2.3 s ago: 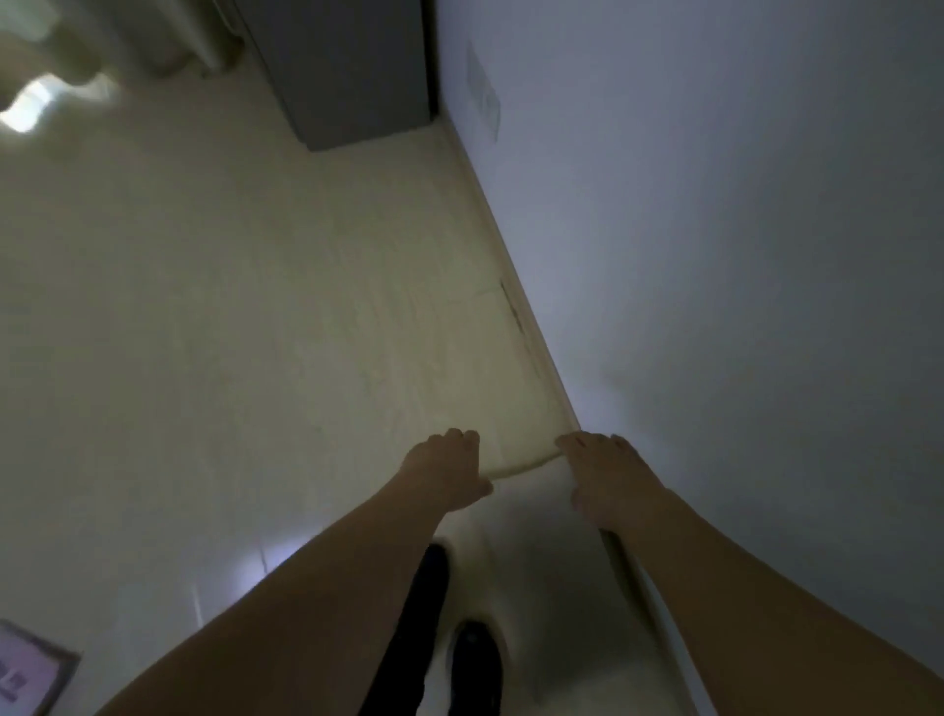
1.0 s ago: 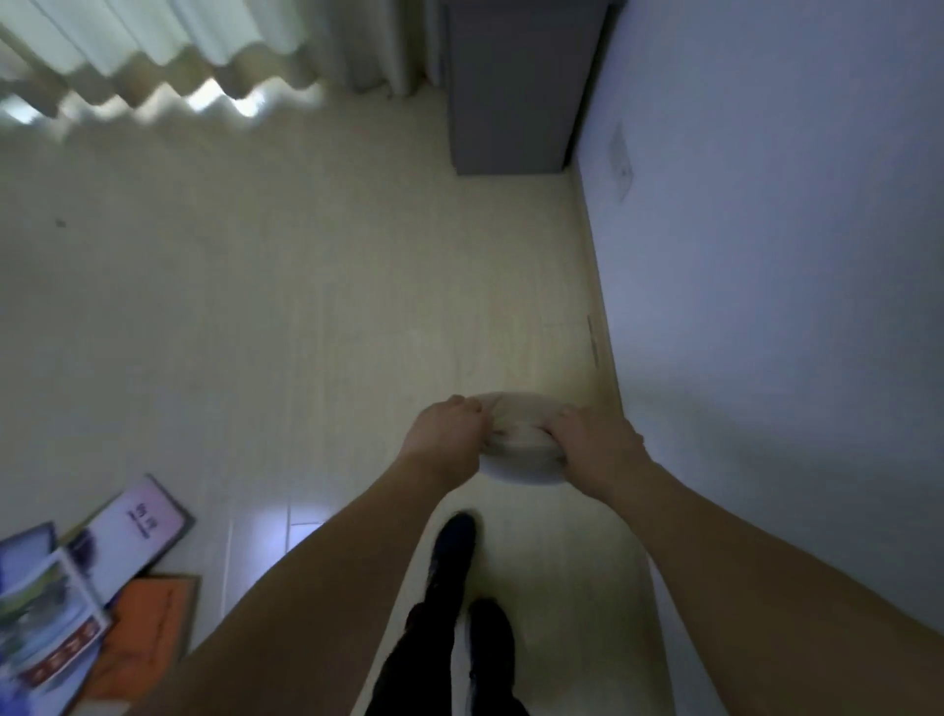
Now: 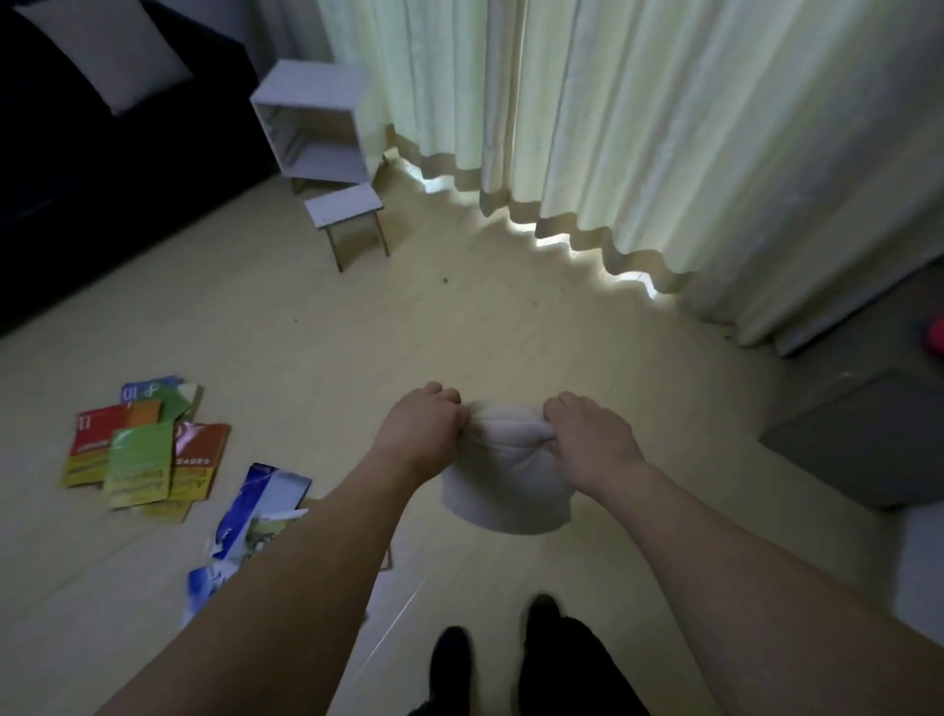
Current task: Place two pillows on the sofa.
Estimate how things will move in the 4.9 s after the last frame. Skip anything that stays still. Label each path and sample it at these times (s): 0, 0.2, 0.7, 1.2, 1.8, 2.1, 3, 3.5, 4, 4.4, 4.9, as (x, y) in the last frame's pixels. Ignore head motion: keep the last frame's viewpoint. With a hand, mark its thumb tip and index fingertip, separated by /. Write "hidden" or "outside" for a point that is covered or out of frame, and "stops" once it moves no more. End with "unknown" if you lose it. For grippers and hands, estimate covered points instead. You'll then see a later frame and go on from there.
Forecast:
cream pillow: (507, 468) (500, 427) (423, 323) (318, 271) (228, 217) (194, 185) (95, 135) (63, 117) (68, 135) (70, 137) (77, 135)
left hand: (454, 426)/(456, 425) (456, 349)/(459, 350) (358, 212)/(362, 217) (196, 131)/(204, 136) (92, 59)/(101, 68) (55, 34)/(63, 42) outside outside outside outside outside
right hand: (549, 430)/(549, 417) (541, 345)/(536, 336) (427, 193)/(423, 189) (258, 118)/(256, 114) (146, 47)/(142, 43) (104, 18)/(99, 15) outside outside outside outside outside

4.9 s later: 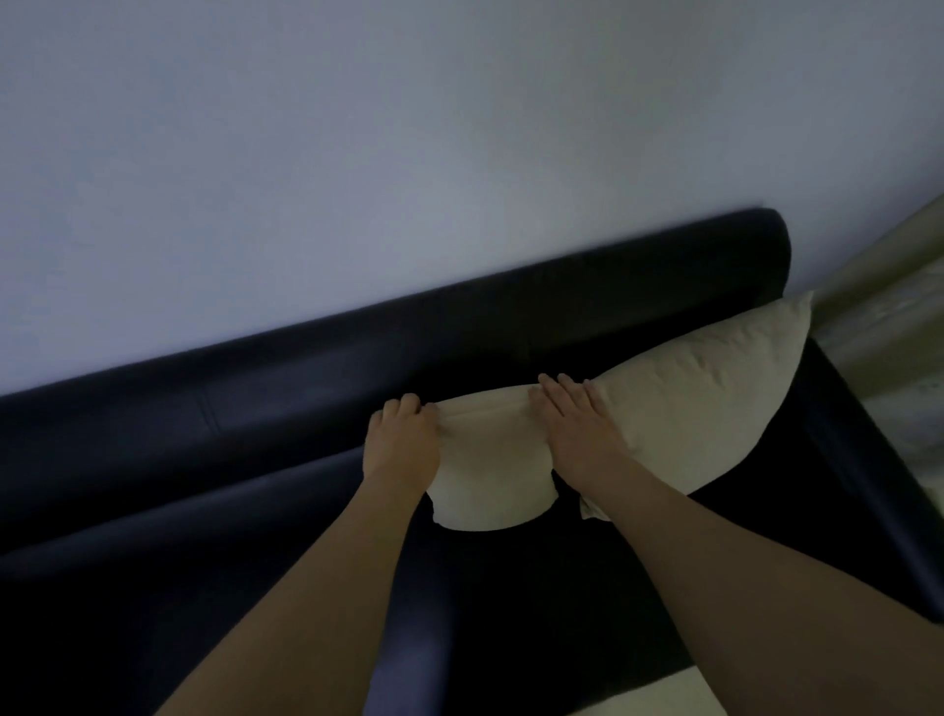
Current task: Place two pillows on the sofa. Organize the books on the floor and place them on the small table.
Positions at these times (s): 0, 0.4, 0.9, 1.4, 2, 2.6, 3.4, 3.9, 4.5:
cream pillow: (488, 458) (489, 454) (489, 446) (464, 407) (464, 407) hidden hidden hidden hidden
left hand: (426, 426)/(432, 402) (426, 424)/(435, 394) (468, 418)/(469, 381) (802, 610)/(804, 554) outside outside unknown
right hand: (555, 427)/(534, 375) (547, 441)/(545, 376) (578, 461)/(596, 399) outside outside unknown

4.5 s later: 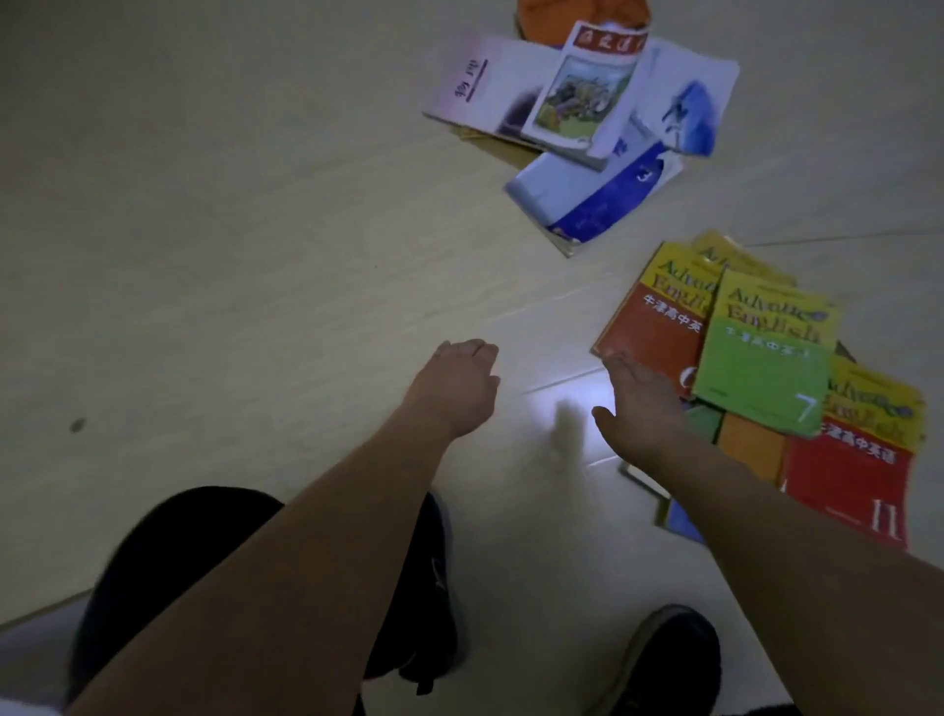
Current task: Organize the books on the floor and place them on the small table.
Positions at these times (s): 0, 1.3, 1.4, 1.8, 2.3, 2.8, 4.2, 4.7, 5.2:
light green English textbook 7: (767, 351) (851, 397) (866, 401) (910, 473) (840, 442) (799, 417) hidden hidden hidden
red English textbook 11: (855, 455) (848, 456) (849, 455) (889, 499) hidden hidden hidden hidden hidden
rust-red English textbook 6: (661, 317) (661, 317) (661, 317) (661, 317) (670, 319) (654, 312) (753, 471) (760, 496) (757, 481)
left hand: (493, 372)/(490, 340) (708, 383)/(707, 375) (716, 380)/(719, 369) (763, 448)/(759, 443) (703, 376)/(674, 351) (641, 341)/(618, 332) (742, 451)/(727, 407) (757, 485)/(722, 468) (751, 493)/(717, 468)
right hand: (592, 402)/(605, 352) (838, 427)/(899, 445) (860, 428)/(914, 454) (898, 437)/(864, 448) (789, 422)/(807, 425) (767, 408)/(813, 429) (785, 506)/(768, 518) (799, 498)/(796, 503) (785, 467)/(811, 478)

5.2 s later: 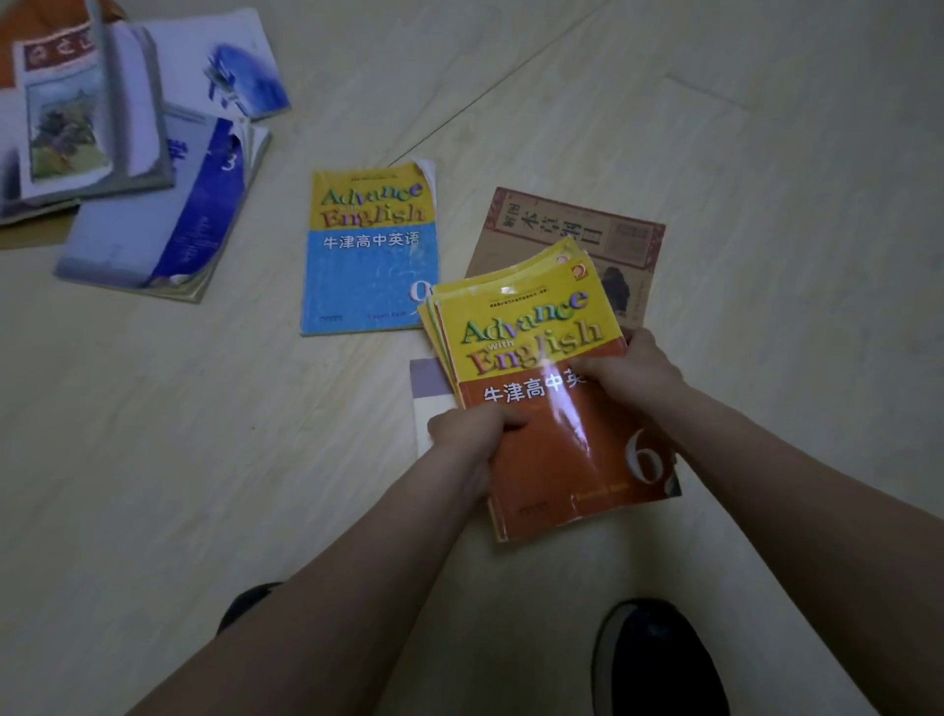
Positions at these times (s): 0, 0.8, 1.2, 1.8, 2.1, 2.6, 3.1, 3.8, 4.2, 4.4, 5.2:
rust-red English textbook 6: (558, 391) (376, 227) (369, 235) (358, 243) (360, 232) stops
thick brown illustrated book: (575, 251) (575, 251) (575, 251) (575, 251) (575, 251) (561, 256) (587, 261) (572, 378) (515, 425) (514, 418) (518, 404)
white book with purple band: (434, 402) (434, 402) (434, 402) (434, 402) (434, 402) (434, 402) (434, 402) (434, 402) (434, 402) (586, 329) hidden
left hand: (543, 420)/(509, 413) (344, 228)/(337, 241) (335, 226)/(332, 237) (363, 342)/(302, 248) (365, 327)/(299, 237) (480, 305)/(494, 262) (513, 248)/(499, 253) (505, 340)/(527, 324) (476, 369)/(502, 356) (467, 363)/(493, 334) (500, 364)/(462, 355)
right hand: (556, 357)/(601, 343) (412, 214)/(413, 221) (393, 222)/(417, 227) (394, 269)/(409, 244) (400, 266)/(422, 237) (584, 276)/(620, 277) (621, 271)/(622, 276) (668, 381)/(643, 414) (586, 442)/(552, 432) (557, 427)/(554, 419) (556, 398)/(537, 423)

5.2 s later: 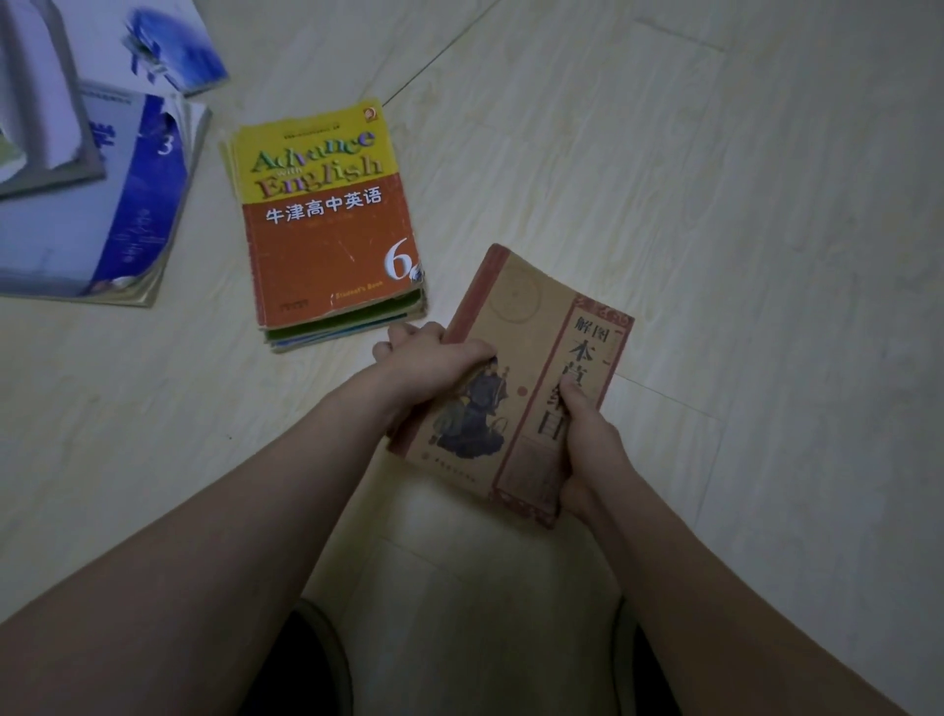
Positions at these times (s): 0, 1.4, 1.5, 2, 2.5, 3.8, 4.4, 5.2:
light blue English textbook 9: (347, 335) (347, 335) (347, 335) (389, 376) (364, 443) hidden hidden hidden
thick brown illustrated book: (512, 384) (322, 209) (321, 207) (365, 255) (322, 320) hidden hidden hidden
left hand: (492, 345)/(449, 338) (279, 202)/(286, 222) (278, 208)/(309, 223) (292, 241)/(316, 266) (249, 323)/(296, 327) unknown
right hand: (554, 375)/(535, 402) (326, 176)/(394, 212) (340, 174)/(353, 215) (382, 219)/(369, 254) (343, 288)/(335, 314) unknown

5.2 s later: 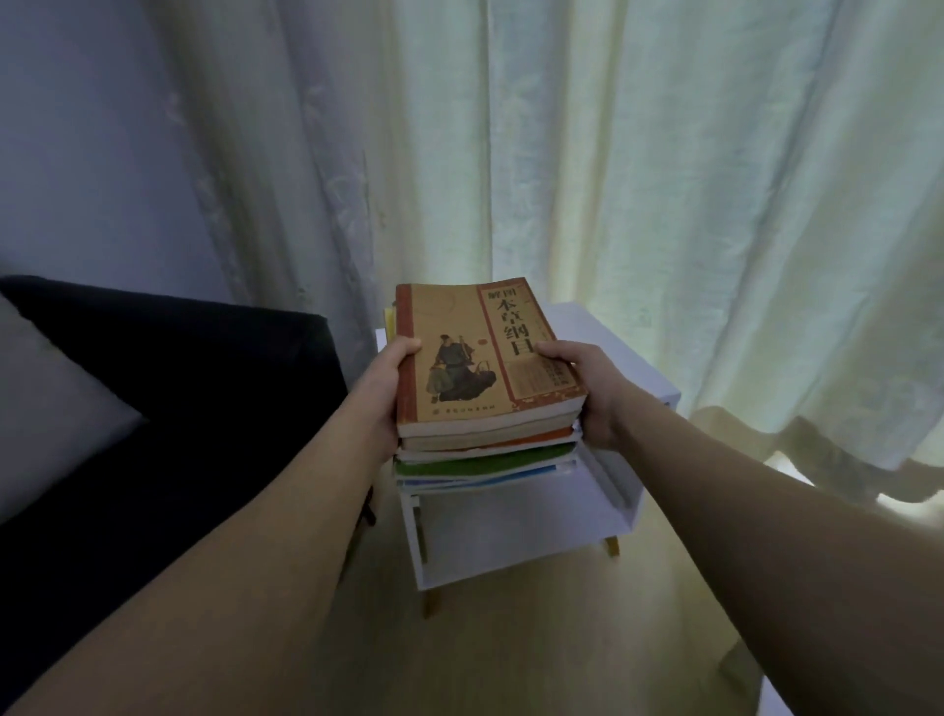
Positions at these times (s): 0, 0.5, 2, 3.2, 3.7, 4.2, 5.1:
light blue English textbook 9: (487, 480) (467, 434) hidden hidden hidden hidden hidden
thick brown illustrated book: (482, 354) (464, 339) hidden hidden hidden hidden hidden
right hand: (537, 349)/(518, 365) (501, 334)/(487, 346) unknown

